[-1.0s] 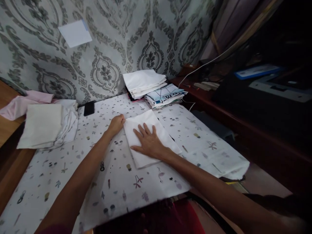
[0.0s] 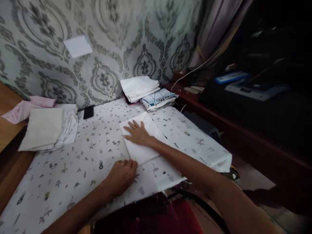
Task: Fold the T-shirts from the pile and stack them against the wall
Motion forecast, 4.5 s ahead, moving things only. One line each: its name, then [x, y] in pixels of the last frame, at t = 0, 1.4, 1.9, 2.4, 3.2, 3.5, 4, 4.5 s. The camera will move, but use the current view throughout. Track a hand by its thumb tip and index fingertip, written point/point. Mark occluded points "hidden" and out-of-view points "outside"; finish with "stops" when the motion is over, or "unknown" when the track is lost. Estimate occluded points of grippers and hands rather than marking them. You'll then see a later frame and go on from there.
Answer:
white folded T-shirt: [142, 138] [126, 148] [141, 86] [139, 84] stops
cream T-shirt: [43, 128] [43, 128] [43, 128] [43, 128] [43, 128] [46, 127] [52, 123] [112, 128]
left hand: [130, 170]/[133, 171] [114, 153]/[112, 147] [127, 92]/[125, 85] [131, 88]/[128, 85] [93, 128]/[94, 124] [57, 135]/[52, 134] [50, 119]/[54, 121] [77, 144]/[81, 143]
right hand: [124, 135]/[124, 127] [132, 125]/[134, 124] [150, 78]/[150, 78] [147, 77]/[148, 77] [133, 88]/[133, 85] [133, 91]/[133, 90] [106, 124]/[107, 129] [120, 121]/[118, 119]

